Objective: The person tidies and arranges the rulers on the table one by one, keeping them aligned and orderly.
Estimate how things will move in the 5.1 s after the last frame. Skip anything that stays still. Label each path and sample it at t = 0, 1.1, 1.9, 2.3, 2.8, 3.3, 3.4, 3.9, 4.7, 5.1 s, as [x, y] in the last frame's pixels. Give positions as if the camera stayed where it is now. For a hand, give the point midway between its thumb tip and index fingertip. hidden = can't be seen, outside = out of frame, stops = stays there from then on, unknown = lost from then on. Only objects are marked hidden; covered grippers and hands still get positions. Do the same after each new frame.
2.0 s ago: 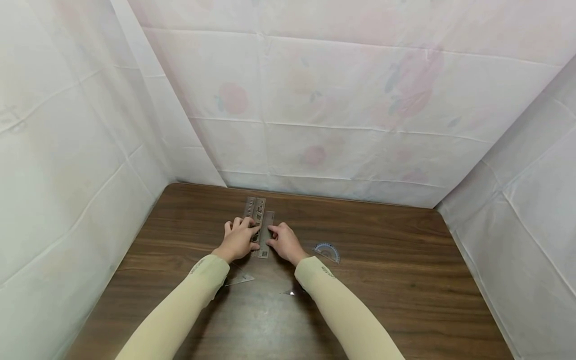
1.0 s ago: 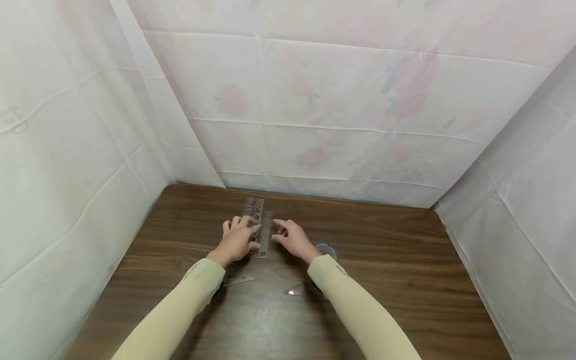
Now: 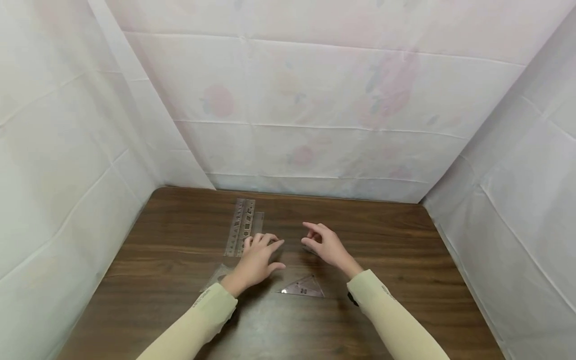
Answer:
pink transparent set square: [305, 288] [305, 288] [306, 288] [307, 284] [308, 249] [301, 241] [299, 241] [292, 245] [290, 252] [290, 252]
left hand: [277, 254] [288, 288] [291, 290] [291, 283] [291, 254] [283, 245] [282, 244] [275, 250] [274, 255] [275, 256]
right hand: [294, 233] [311, 290] [308, 293] [309, 285] [310, 255] [301, 245] [299, 244] [291, 250] [289, 255] [290, 255]

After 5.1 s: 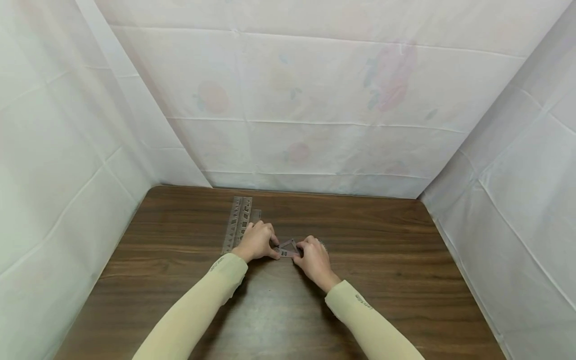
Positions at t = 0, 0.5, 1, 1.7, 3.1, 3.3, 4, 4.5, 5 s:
clear set square with round hole: [220, 278] [220, 278] [220, 278] [220, 278] [220, 278] [221, 276] [223, 276] [225, 275] [238, 260]
blue transparent protractor: hidden hidden [309, 245] [313, 258] [322, 280] stops
left hand: [272, 254] [273, 250] [269, 240] [235, 247] [202, 283] [203, 283] [207, 285] [209, 284] [222, 267]
right hand: [287, 253] [292, 247] [299, 242] [304, 260] [243, 281] [235, 283] [225, 281] [227, 276] [240, 261]

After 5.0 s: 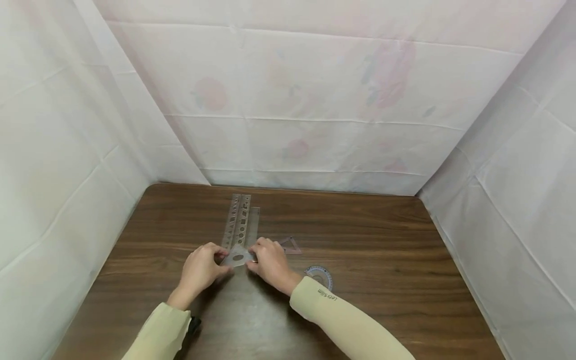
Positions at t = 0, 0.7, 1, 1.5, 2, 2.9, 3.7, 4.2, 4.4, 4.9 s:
clear set square with round hole: [238, 257] [271, 239] [289, 236] [314, 236] [325, 240] [324, 245] stops
left hand: [221, 264] [255, 243] [274, 239] [300, 238] [312, 242] [310, 248] [310, 246] [310, 252] [309, 256] [309, 269]
right hand: [239, 259] [272, 243] [289, 240] [314, 239] [325, 244] [324, 250] [326, 248] [328, 255] [328, 260] [325, 272]

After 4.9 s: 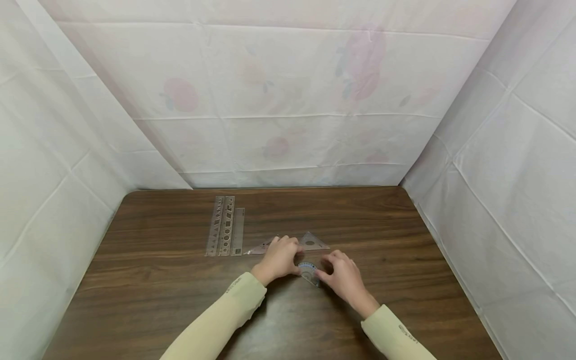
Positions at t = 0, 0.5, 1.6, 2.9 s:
blue transparent protractor: [309, 273] [309, 272] [321, 268] [344, 237]
left hand: [296, 266] [297, 273] [308, 270] [332, 241]
right hand: [312, 268] [307, 281] [319, 271] [346, 237]

